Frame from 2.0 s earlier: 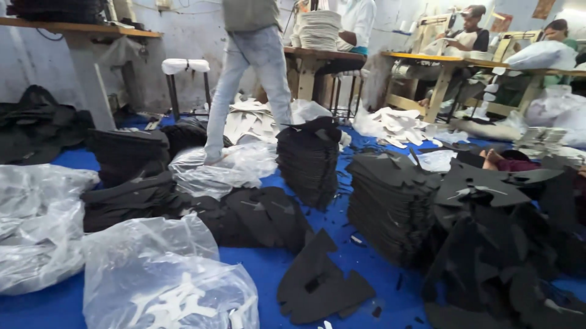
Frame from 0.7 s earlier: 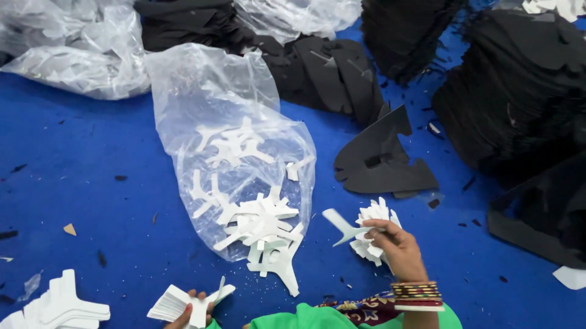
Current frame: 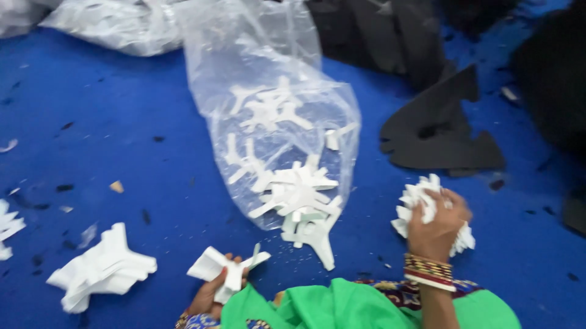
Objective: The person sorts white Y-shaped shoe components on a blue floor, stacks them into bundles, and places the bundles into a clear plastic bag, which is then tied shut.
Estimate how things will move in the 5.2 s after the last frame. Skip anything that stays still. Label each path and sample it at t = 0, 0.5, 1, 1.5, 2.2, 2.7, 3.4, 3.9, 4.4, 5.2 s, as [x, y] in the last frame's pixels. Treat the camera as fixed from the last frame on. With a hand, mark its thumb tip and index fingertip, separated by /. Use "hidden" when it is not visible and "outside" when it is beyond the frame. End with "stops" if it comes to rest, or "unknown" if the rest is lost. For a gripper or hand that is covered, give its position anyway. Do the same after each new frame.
white Y-shaped piece: [318, 238] [318, 238] [323, 221] [445, 207] [437, 213] [437, 213] hidden hidden hidden hidden
white Y-shaped piece: hidden hidden hidden [323, 230] [323, 230] [331, 230] [441, 214] stops
white Y-shaped piece: hidden hidden hidden hidden hidden hidden [331, 247] [327, 244] [264, 257] [240, 268]
right hand: [416, 206]/[423, 195] [323, 229]/[323, 224] [324, 241]/[314, 230] [454, 210]/[458, 196] [317, 238]/[326, 222] [320, 244]/[331, 232] [435, 220]/[443, 219] [329, 247]/[339, 244] [280, 258]/[277, 255] [308, 238]/[312, 233]

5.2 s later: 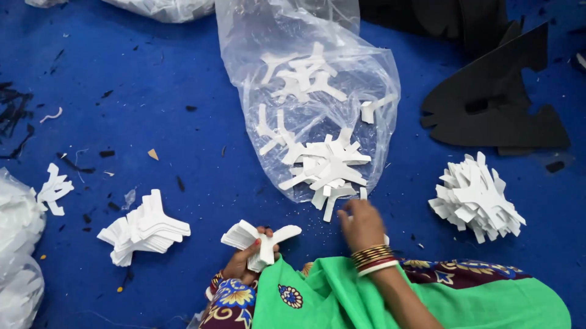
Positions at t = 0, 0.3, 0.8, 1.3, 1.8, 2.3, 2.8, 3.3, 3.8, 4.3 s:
white Y-shaped piece: [363, 196] [363, 217] [504, 180] [478, 195] [478, 195] [478, 195] hidden hidden hidden hidden
white Y-shaped piece: hidden hidden hidden hidden [335, 179] [301, 212] [496, 173] [473, 192] stops
white Y-shaped piece: hidden hidden hidden hidden hidden hidden [340, 161] [340, 161] [346, 181] [342, 174]
right hand: [336, 216]/[341, 211] [357, 206]/[372, 202] [513, 192]/[519, 188] [394, 192]/[391, 182] [351, 190]/[347, 180] [319, 208]/[311, 198] [503, 186]/[503, 172] [362, 165]/[358, 158] [348, 200]/[352, 191] [349, 189]/[351, 183]

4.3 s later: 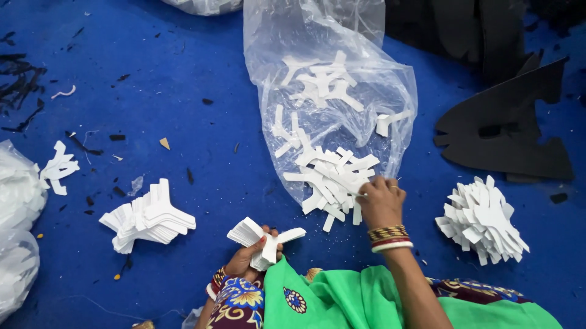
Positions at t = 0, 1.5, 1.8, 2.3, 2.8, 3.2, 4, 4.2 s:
white Y-shaped piece: hidden [379, 194] [493, 218] [482, 220] [482, 220] hidden hidden hidden
white Y-shaped piece: hidden hidden hidden [338, 178] [356, 193] [272, 240] [273, 245] [269, 244]
left hand: [265, 237]/[269, 230] [255, 235]/[267, 230] [257, 235]/[268, 230] [259, 237]/[272, 232] [254, 233]/[267, 230] [261, 236]/[273, 231] stops
right hand: [360, 199]/[364, 194] [403, 202]/[397, 191] [514, 228]/[514, 223] [338, 191]/[338, 180] [360, 191]/[361, 186] [275, 231]/[274, 225] [267, 237]/[269, 221] [274, 237]/[269, 229]

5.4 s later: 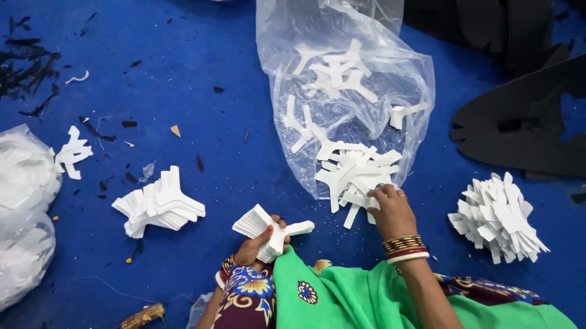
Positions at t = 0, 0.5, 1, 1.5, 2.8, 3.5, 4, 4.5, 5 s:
white Y-shaped piece: [371, 201] [366, 202] [284, 229] hidden hidden hidden hidden hidden hidden
white Y-shaped piece: hidden hidden hidden hidden [332, 185] [357, 201] [273, 231] hidden hidden
white Y-shaped piece: hidden hidden hidden hidden hidden hidden [359, 182] [357, 180] [375, 189]
right hand: [371, 211]/[373, 199] [371, 211]/[373, 206] [289, 214]/[292, 204] [376, 205]/[380, 193] [331, 200]/[329, 183] [358, 208]/[362, 201] [287, 246]/[272, 226] [362, 189]/[360, 173] [389, 194]/[387, 187]

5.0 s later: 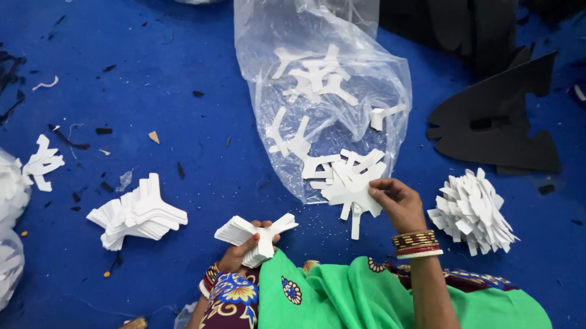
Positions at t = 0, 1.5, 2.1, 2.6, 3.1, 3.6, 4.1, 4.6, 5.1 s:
white Y-shaped piece: hidden [337, 193] [355, 208] [476, 202] [462, 201] stops
white Y-shaped piece: hidden hidden hidden hidden [354, 184] [283, 220] [263, 233] hidden hidden
white Y-shaped piece: hidden hidden hidden hidden hidden hidden [341, 176] [337, 192] [266, 233]
right hand: [372, 191]/[370, 185] [342, 203]/[347, 193] [374, 212]/[368, 204] [478, 209]/[496, 199] [357, 192]/[362, 183] [292, 223]/[293, 218] [339, 191]/[346, 176] [358, 196]/[352, 191] [285, 224]/[283, 221]

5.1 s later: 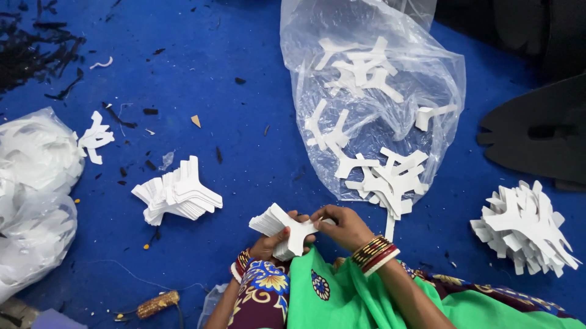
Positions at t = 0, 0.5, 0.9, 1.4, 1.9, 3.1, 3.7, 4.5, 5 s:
white Y-shaped piece: hidden [383, 192] [375, 222] [302, 225] hidden hidden hidden hidden hidden
white Y-shaped piece: hidden hidden hidden [404, 185] [402, 185] [299, 228] hidden hidden hidden
right hand: [318, 223]/[316, 220] [383, 202]/[391, 188] [383, 234]/[383, 218] [319, 232]/[307, 215] [401, 199]/[401, 187] [363, 205]/[367, 193] [406, 202]/[403, 191] [412, 215]/[422, 209] [460, 208]/[467, 201]

